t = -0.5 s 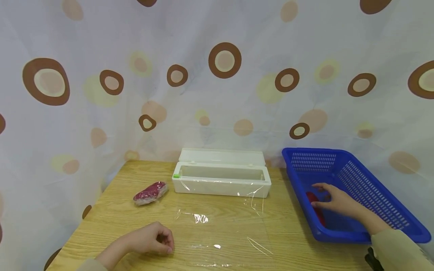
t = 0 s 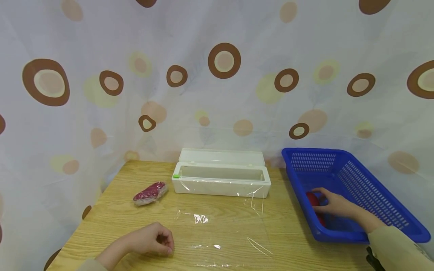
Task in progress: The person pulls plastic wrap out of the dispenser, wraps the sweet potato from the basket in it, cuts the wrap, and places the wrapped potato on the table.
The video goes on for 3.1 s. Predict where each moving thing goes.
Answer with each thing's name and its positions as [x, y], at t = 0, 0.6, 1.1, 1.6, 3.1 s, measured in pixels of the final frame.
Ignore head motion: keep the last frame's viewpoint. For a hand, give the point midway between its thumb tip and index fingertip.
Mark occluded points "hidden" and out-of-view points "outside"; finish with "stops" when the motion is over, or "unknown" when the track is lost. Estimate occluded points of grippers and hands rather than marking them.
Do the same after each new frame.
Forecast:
purple-red sweet potato: [316, 208] [316, 207] [317, 205] [319, 194] hidden
right hand: [313, 198] [314, 198] [314, 192] [316, 184] unknown

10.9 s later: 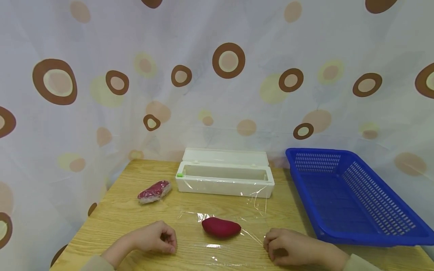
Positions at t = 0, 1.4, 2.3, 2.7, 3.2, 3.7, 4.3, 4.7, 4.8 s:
purple-red sweet potato: [221, 227] [221, 227] [221, 221] [222, 213] stops
clear plastic wrap sheet: [222, 239] [223, 218] [223, 216] [223, 213] [223, 210] [222, 205] stops
left hand: [181, 245] [182, 223] [186, 207] [187, 205] [185, 202] [185, 189] [188, 185] stops
right hand: [275, 256] [277, 223] [272, 215] [271, 214] [272, 211] [271, 200] [269, 195] [267, 192] [265, 190]

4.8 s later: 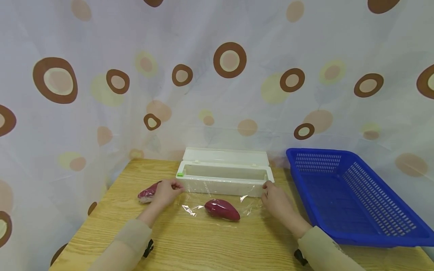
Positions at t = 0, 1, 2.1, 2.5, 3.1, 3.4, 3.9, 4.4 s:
purple-red sweet potato: [222, 209] [222, 207] [222, 208] [223, 207] [223, 203] [222, 200] [222, 197] [222, 196]
left hand: [190, 187] [186, 190] [222, 204] [222, 204] [221, 201] [221, 197] [220, 193] [220, 192]
right hand: [266, 190] [230, 205] [230, 205] [234, 206] [235, 201] [235, 199] stops

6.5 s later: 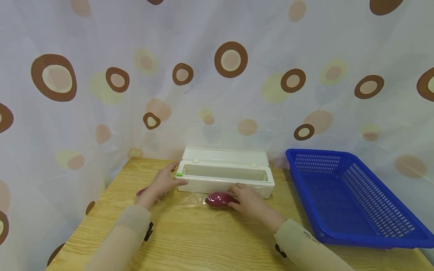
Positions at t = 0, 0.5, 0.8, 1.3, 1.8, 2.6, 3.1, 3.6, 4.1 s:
clear plastic wrap sheet: [214, 199] [202, 200] stops
right hand: [233, 195] [223, 188] [215, 182] [200, 174] [193, 170] [187, 173] [187, 173] [189, 174] [190, 174]

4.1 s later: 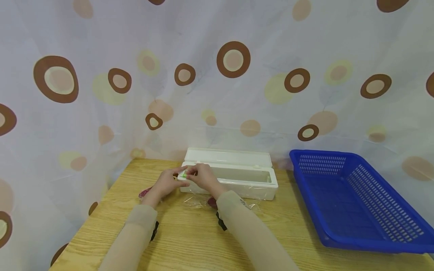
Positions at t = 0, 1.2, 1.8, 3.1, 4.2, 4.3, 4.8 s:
green slide cutter: [184, 175] [187, 176] [189, 176] [190, 176] [199, 176] [206, 177] [223, 178]
right hand: [193, 175] [197, 176] [198, 176] [198, 176] [207, 176] [212, 176] [230, 178]

